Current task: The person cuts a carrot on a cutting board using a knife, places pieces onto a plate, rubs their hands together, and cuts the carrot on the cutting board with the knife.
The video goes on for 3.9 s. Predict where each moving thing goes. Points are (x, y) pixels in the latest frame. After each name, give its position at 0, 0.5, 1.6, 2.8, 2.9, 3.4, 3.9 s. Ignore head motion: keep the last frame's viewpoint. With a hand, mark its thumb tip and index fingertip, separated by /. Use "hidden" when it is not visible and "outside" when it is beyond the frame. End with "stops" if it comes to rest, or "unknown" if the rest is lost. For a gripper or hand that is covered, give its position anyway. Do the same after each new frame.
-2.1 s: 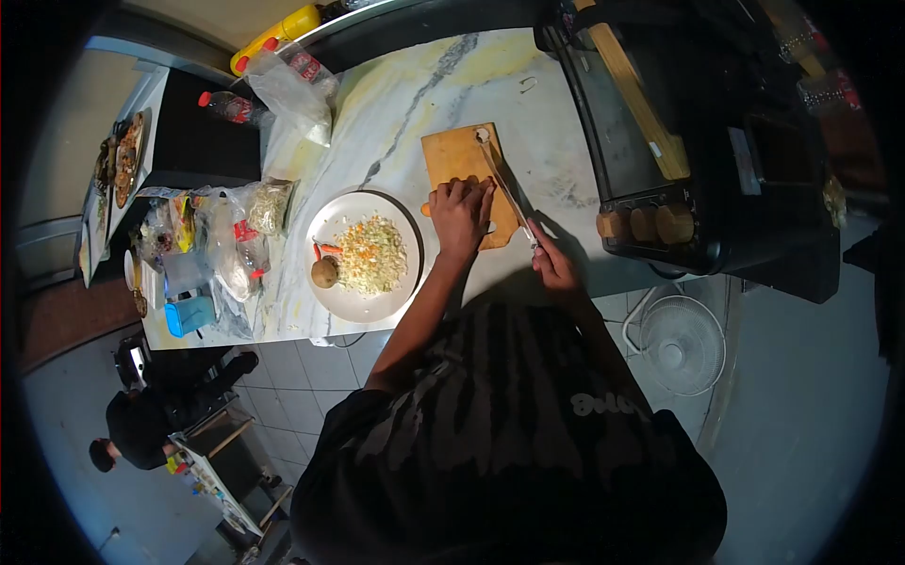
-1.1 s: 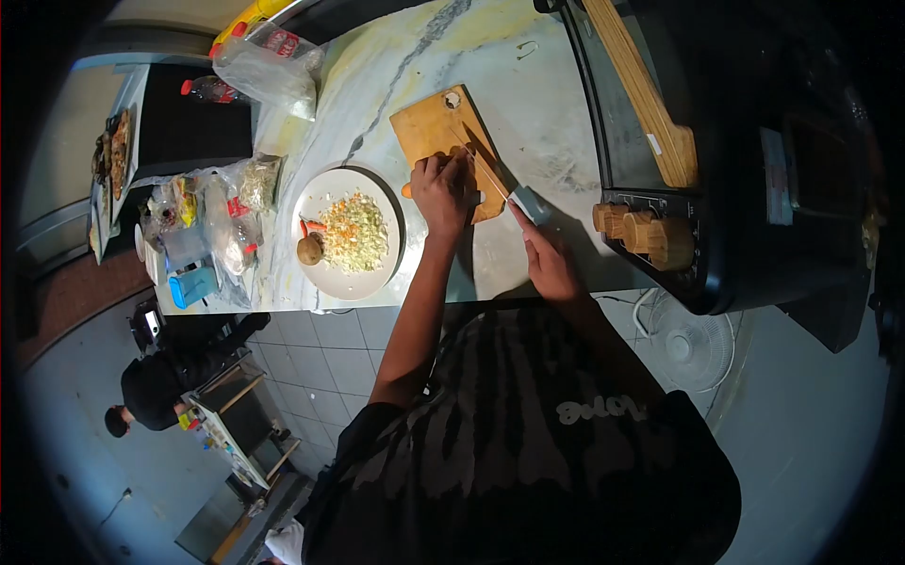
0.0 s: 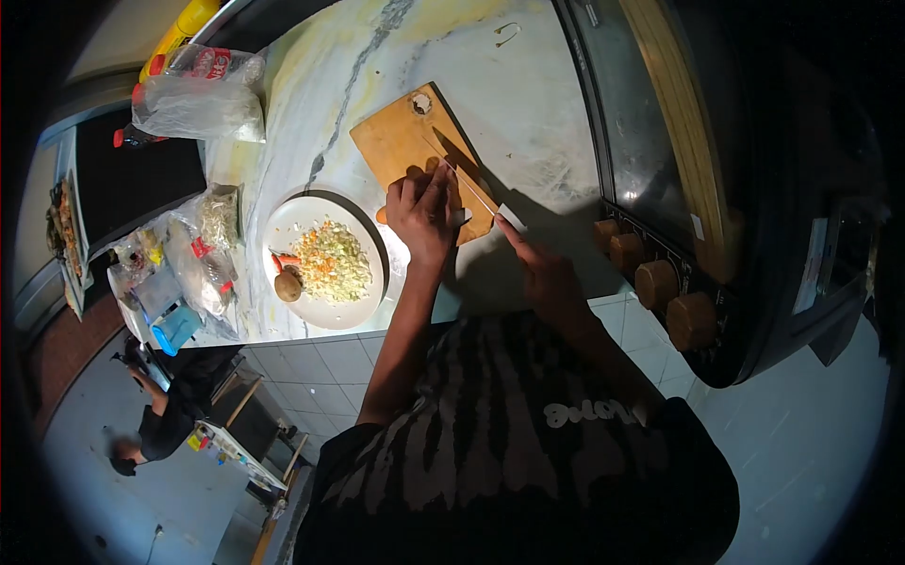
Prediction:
kitchen knife: (488, 206) (484, 202) (490, 166) (463, 155) (463, 155) (458, 155) (455, 151)
left hand: (447, 175)/(446, 160) (445, 175)/(442, 159) (433, 150)/(423, 135) (422, 144)/(417, 141) stops
right hand: (525, 252)/(502, 210) (525, 256)/(498, 211) (514, 192)/(508, 172) (509, 190)/(480, 155) (508, 190)/(479, 153) (506, 185)/(476, 154) (503, 182)/(471, 149)

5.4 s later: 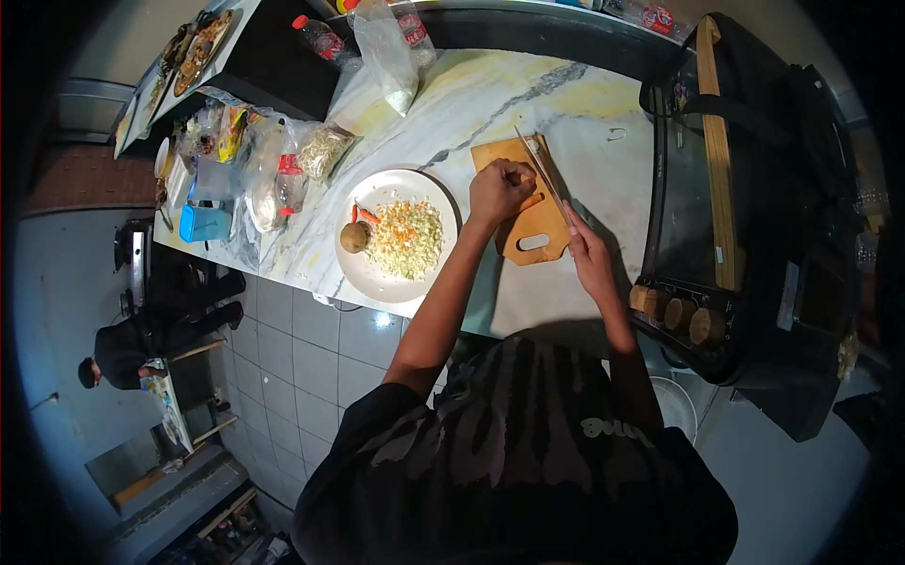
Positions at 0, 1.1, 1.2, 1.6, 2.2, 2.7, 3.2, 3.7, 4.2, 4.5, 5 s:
kitchen knife: (554, 194) (566, 206) (566, 210) (562, 210) (560, 209) (556, 205) (555, 203) (550, 193) (550, 196) (543, 190) (546, 184)
left hand: (532, 179)/(527, 173) (544, 204)/(530, 175) (541, 199)/(527, 174) (533, 184)/(524, 174) (533, 183)/(522, 177) (531, 179)/(526, 176) (528, 180)/(526, 178) stops

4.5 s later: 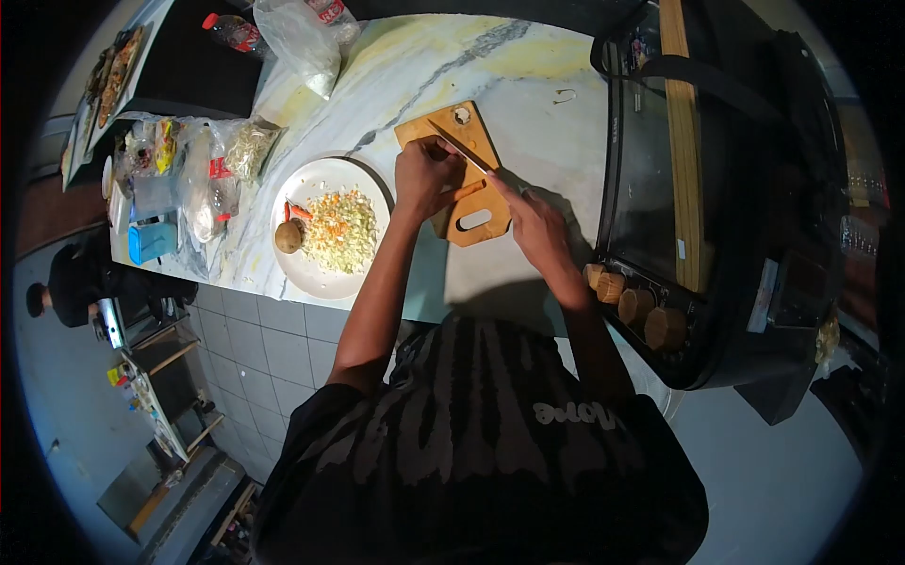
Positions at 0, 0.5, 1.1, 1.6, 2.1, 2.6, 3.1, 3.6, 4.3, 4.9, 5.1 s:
kitchen knife: (479, 165) (482, 160) (478, 167) (489, 163) (506, 188) (510, 195) (505, 197) (496, 198) (386, 252) (376, 249) (405, 243)
small carrot pieces: (451, 155) (450, 153) (448, 154) (453, 155) (457, 154) (458, 155) (460, 154) (448, 144) (318, 223) hidden hidden
left hand: (457, 153)/(452, 152) (456, 154)/(453, 153) (456, 153)/(451, 152) (459, 152)/(453, 152) (464, 152)/(466, 141) (460, 151)/(456, 146) (464, 152)/(459, 147) (445, 148)/(446, 144) (320, 218)/(317, 219) (307, 210)/(295, 201) (320, 197)/(309, 184)
right hand: (512, 205)/(493, 169) (510, 201)/(496, 164) (511, 205)/(493, 169) (514, 205)/(502, 166) (538, 225)/(527, 191) (539, 227)/(528, 194) (535, 229)/(522, 196) (520, 212)/(506, 184) (407, 259)/(387, 234) (402, 264)/(383, 235) (418, 264)/(411, 231)

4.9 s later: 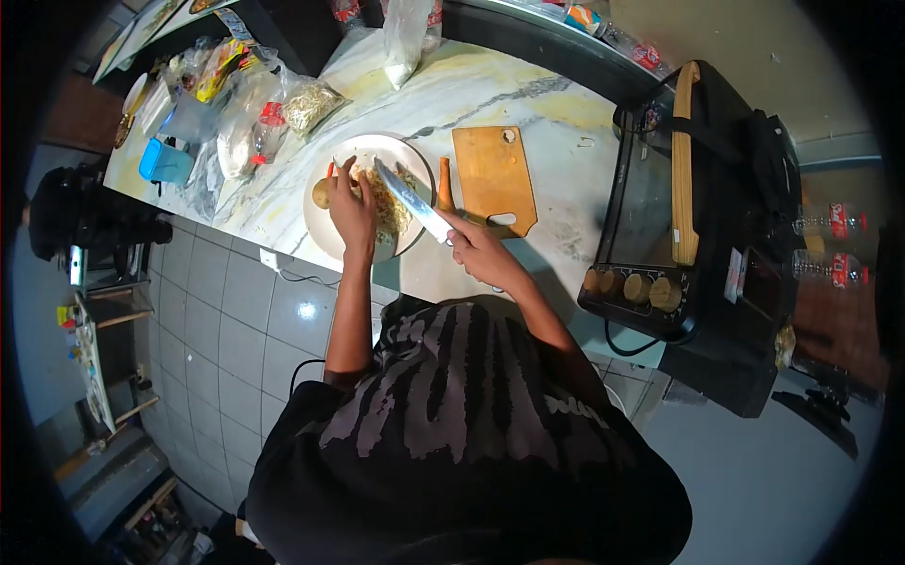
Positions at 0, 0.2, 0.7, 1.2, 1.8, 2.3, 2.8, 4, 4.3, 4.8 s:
kitchen knife: (427, 215) (452, 217) (553, 238) (552, 189) (527, 166) (535, 143) (478, 100) (514, 227) (509, 219) (506, 216)
wooden cutting board: (495, 178) (495, 178) (495, 178) (495, 178) (492, 177) (482, 164) stops
large carrot: (444, 186) (444, 186) (453, 186) (500, 189) (494, 191) (503, 171) (460, 139) stops
left hand: (366, 168)/(355, 158) (389, 157)/(380, 144) (456, 193)/(460, 158) (506, 203)/(532, 187) (512, 158)/(516, 155) (490, 127)/(481, 128) (488, 184)/(489, 179) stops
right hand: (449, 232)/(435, 205) (461, 236)/(458, 209) (541, 258)/(548, 248) (545, 211)/(553, 202) (509, 205)/(531, 179) (522, 176)/(533, 162) (482, 133)/(488, 115) (516, 265)/(524, 232) stops

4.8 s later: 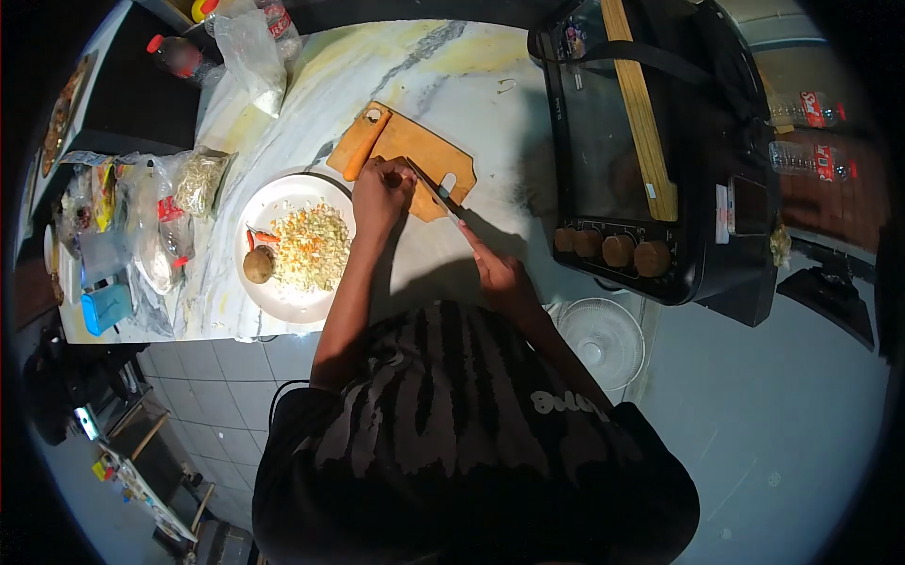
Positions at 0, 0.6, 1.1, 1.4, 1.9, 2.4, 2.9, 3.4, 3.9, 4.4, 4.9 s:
kitchen knife: (447, 209) (446, 205) (446, 209) (446, 209) (446, 205) (446, 209) (446, 199) (445, 206) (446, 201) (466, 201) (466, 211)
right hand: (479, 253)/(465, 217) (477, 243)/(463, 213) (478, 245)/(463, 214) (480, 245)/(464, 217) (478, 242)/(464, 212) (477, 244)/(460, 215) (475, 238)/(462, 206) (476, 236)/(461, 204) (480, 238)/(463, 211) (486, 219)/(474, 196) (485, 223)/(458, 214)

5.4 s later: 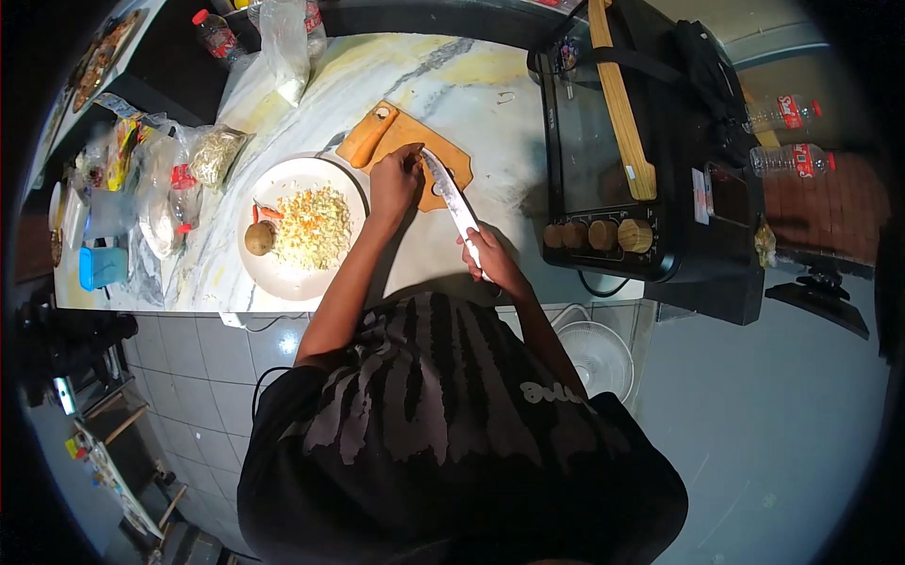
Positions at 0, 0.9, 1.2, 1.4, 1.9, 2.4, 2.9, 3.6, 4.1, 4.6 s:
kitchen knife: (461, 213) (464, 222) (454, 226) (446, 226) (452, 225) (447, 227) (414, 231) (375, 235) (383, 223) (439, 169)
small carrot pieces: (421, 155) (408, 165) (416, 164) (417, 164) (424, 162) (419, 164) (357, 181) hidden hidden hidden
left hand: (419, 163)/(418, 144) (406, 167)/(405, 154) (412, 165)/(412, 157) (416, 162)/(414, 157) (407, 156)/(410, 146) (414, 160)/(414, 156) (353, 192)/(353, 179) (333, 233)/(298, 201) (312, 227)/(274, 207) (331, 220)/(289, 200)
right hand: (468, 227)/(457, 238) (473, 240)/(474, 243) (454, 256)/(463, 247) (450, 259)/(456, 246) (454, 259)/(460, 247) (450, 259)/(455, 250) (428, 247)/(436, 241) (392, 244)/(405, 240) (407, 234)/(419, 229) (444, 199)/(450, 191)

